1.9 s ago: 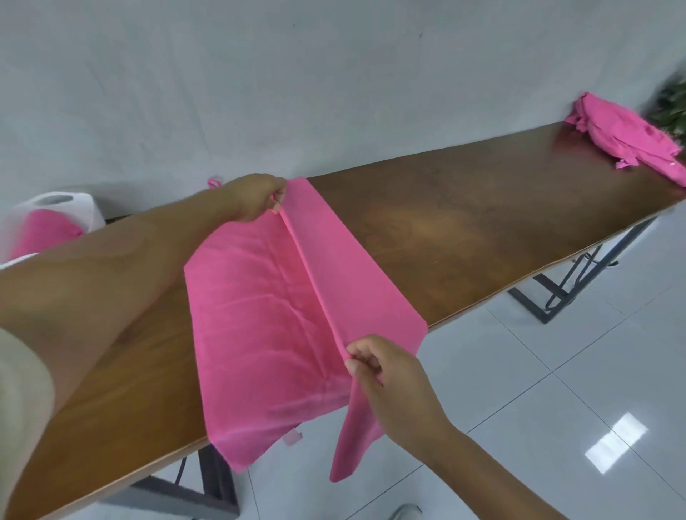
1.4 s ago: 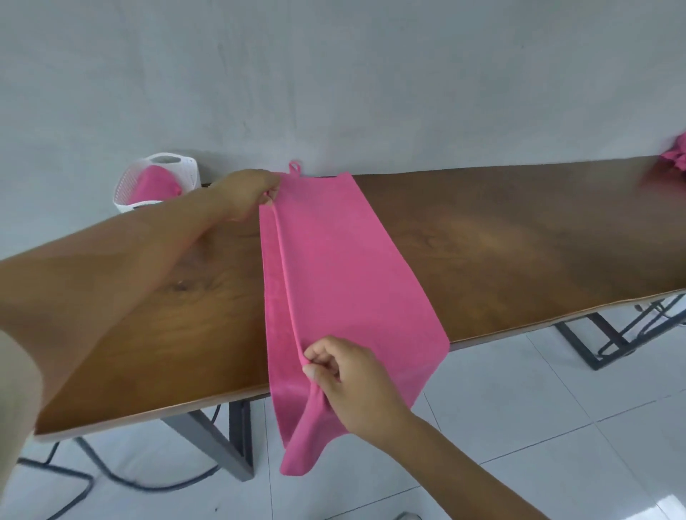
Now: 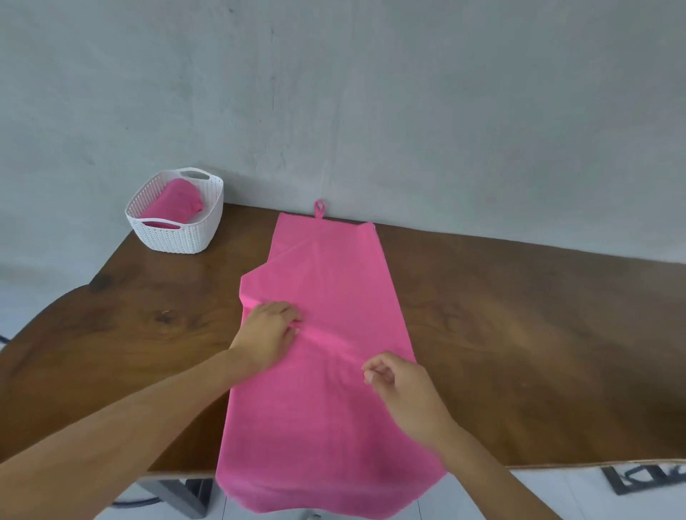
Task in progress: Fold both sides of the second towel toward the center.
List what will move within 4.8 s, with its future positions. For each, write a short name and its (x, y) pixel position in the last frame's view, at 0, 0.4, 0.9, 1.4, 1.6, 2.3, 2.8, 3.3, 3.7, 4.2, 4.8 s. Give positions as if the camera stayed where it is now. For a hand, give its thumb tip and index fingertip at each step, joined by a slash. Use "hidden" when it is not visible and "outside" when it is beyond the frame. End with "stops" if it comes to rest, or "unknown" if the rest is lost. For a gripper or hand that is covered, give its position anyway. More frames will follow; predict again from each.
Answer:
pink towel: (327, 370) (328, 356) (328, 354) (336, 333) (336, 326) (329, 323) (322, 313) (320, 308) (319, 302) (323, 289) (325, 286)
left hand: (291, 330)/(296, 322) (297, 311)/(291, 311) (278, 272)/(276, 270) (308, 319)/(311, 321) (316, 313)/(311, 316) (320, 272)/(309, 277) (285, 227)/(275, 234) (278, 227)/(270, 236) (279, 225)/(267, 236) (295, 205)/(289, 209) (293, 190)/(285, 193)
right hand: (370, 374)/(362, 375) (372, 332)/(364, 331) (371, 311)/(365, 310) (346, 257)/(344, 244) (334, 254)/(335, 253) (356, 268)/(352, 256) (363, 245)/(354, 241) (358, 243)/(344, 237) (355, 237)/(345, 236) (380, 227)/(384, 233) (385, 237)/(387, 237)

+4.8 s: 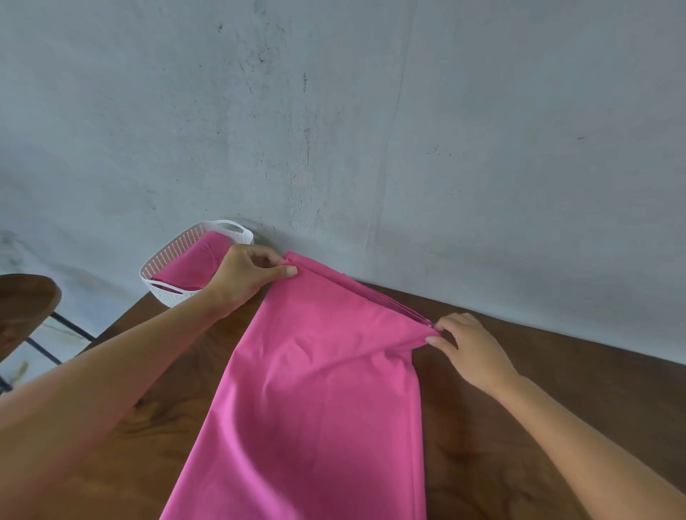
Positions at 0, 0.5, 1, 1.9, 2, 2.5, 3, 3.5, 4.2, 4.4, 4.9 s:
pink towel: (322, 402) (321, 402) (301, 421) outside outside outside outside hidden hidden hidden hidden
left hand: (297, 271)/(290, 271) (284, 255)/(279, 255) (253, 256)/(247, 252) (143, 404)/(134, 395) (135, 460)/(122, 451) outside outside unknown
right hand: (429, 336)/(434, 335) (455, 310)/(464, 318) (465, 319)/(484, 330) outside outside outside outside unknown

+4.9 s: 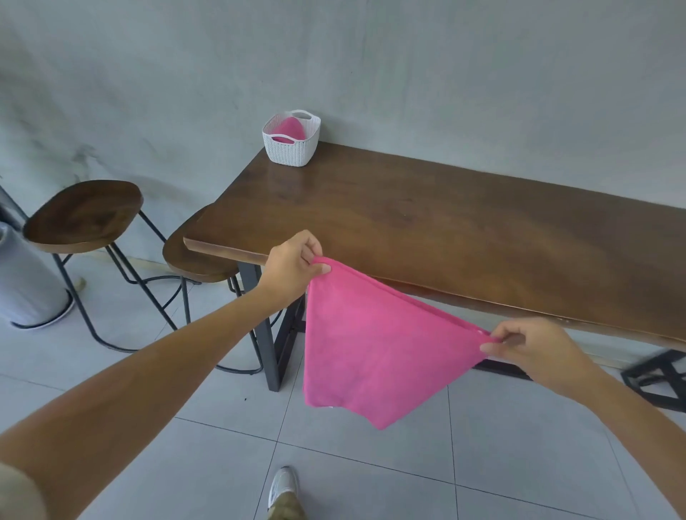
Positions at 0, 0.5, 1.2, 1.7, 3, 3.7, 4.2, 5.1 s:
pink towel: (377, 345) (384, 341) (401, 311) (408, 308) (410, 248) (412, 237) (406, 260) (406, 260)
left hand: (328, 268)/(318, 259) (337, 263)/(335, 264) (353, 251)/(353, 251) (369, 222)/(368, 223) (382, 162)/(375, 167) (383, 151)/(368, 155) (425, 176)/(422, 167) (434, 190)/(435, 181)
right hand: (480, 348)/(489, 355) (475, 290)/(477, 294) (478, 277)/(475, 278) (476, 245)/(478, 247) (463, 175)/(467, 181) (462, 164)/(468, 176) (451, 184)/(460, 180) (462, 254)/(479, 246)

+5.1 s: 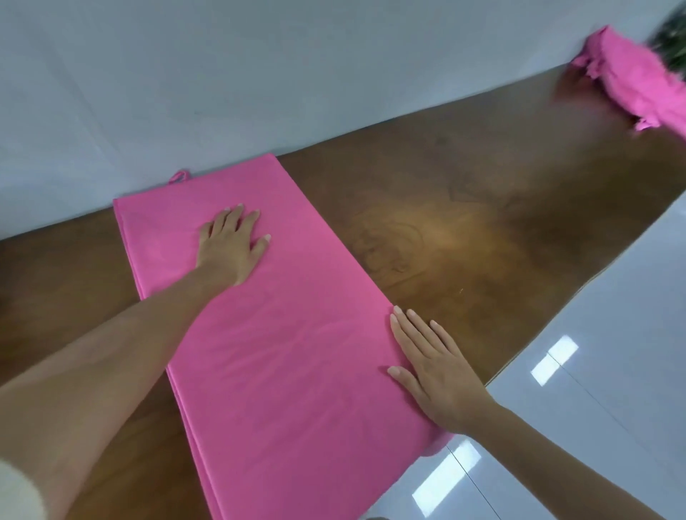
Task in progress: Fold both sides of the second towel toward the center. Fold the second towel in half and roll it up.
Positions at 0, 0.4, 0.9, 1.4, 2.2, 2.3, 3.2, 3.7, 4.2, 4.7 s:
pink towel: (289, 343) (289, 343) (292, 346) (303, 364) (307, 421) (288, 435) (239, 432) (226, 486) stops
left hand: (264, 234)/(253, 212) (302, 229)/(322, 222) (330, 241)/(327, 239) (314, 231)/(308, 225) (263, 223)/(252, 209) (241, 228)/(230, 214) (225, 385)/(221, 332) (287, 450)/(270, 375) outside/(274, 439) (221, 491)/(207, 450)
right hand: (392, 361)/(395, 315) (404, 381)/(410, 328) (425, 376)/(439, 372) (481, 431)/(483, 443) outside outside outside outside outside/(379, 514) (359, 490)/(352, 478)

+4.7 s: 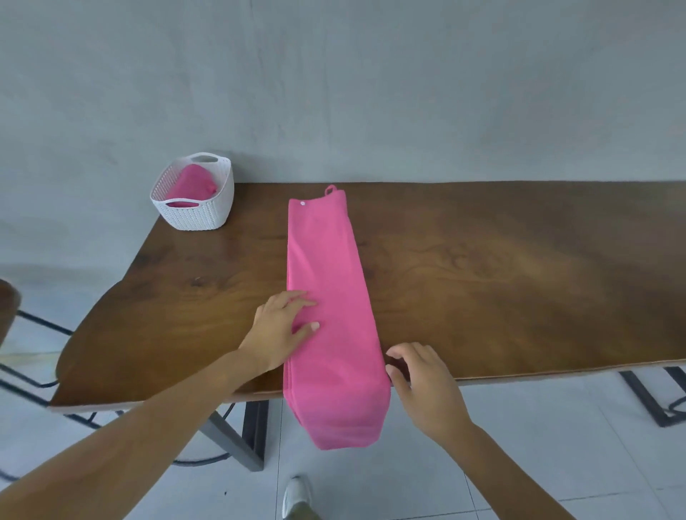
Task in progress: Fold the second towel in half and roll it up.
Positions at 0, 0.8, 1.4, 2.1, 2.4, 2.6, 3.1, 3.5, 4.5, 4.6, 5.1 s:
pink towel: (332, 311) (328, 295) (324, 273) (318, 253) (317, 252) (317, 251) (311, 248) (324, 291) (362, 403) (372, 422) (422, 496)
left hand: (316, 321)/(315, 303) (299, 208)/(288, 204) (309, 219)/(311, 217) (301, 205)/(300, 205) (293, 203)/(289, 206) (301, 199)/(298, 204) (299, 184)/(290, 198) (307, 252)/(300, 253) (350, 372)/(330, 379) (356, 399)/(331, 407) (373, 391)/(352, 403)
right hand: (391, 367)/(390, 358) (363, 280)/(362, 272) (357, 234)/(358, 222) (338, 194)/(339, 198) (335, 192)/(342, 193) (335, 193)/(339, 197) (339, 197)/(350, 199) (355, 260)/(358, 260) (406, 385)/(414, 389) (414, 411)/(426, 417) (460, 380)/(475, 392)

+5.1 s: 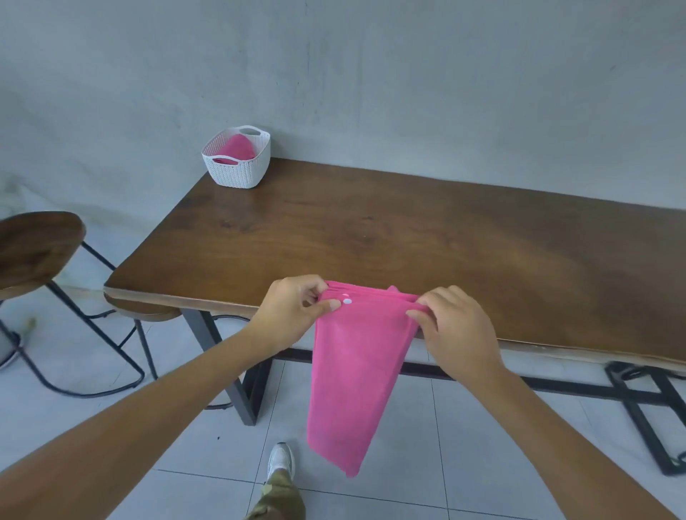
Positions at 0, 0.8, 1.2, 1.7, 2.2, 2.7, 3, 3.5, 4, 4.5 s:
pink towel: (357, 367) (344, 355) (344, 339) (353, 329) (360, 314) (364, 305) (368, 300) (375, 271) (379, 243) (378, 237)
left hand: (340, 301)/(322, 307) (345, 305)/(333, 305) (349, 290)/(335, 292) (343, 262)/(332, 260) (344, 262)/(337, 265) (350, 232)/(342, 231) (355, 218)/(348, 217) (365, 193)/(354, 194) (368, 174)/(356, 181) (367, 167)/(351, 175)
right hand: (413, 308)/(424, 320) (409, 314)/(421, 319) (410, 302)/(418, 308) (401, 270)/(405, 265) (391, 275)/(395, 274) (393, 247)/(399, 250) (396, 233)/(403, 238) (401, 204)/(406, 209) (399, 183)/(410, 190) (403, 172)/(412, 182)

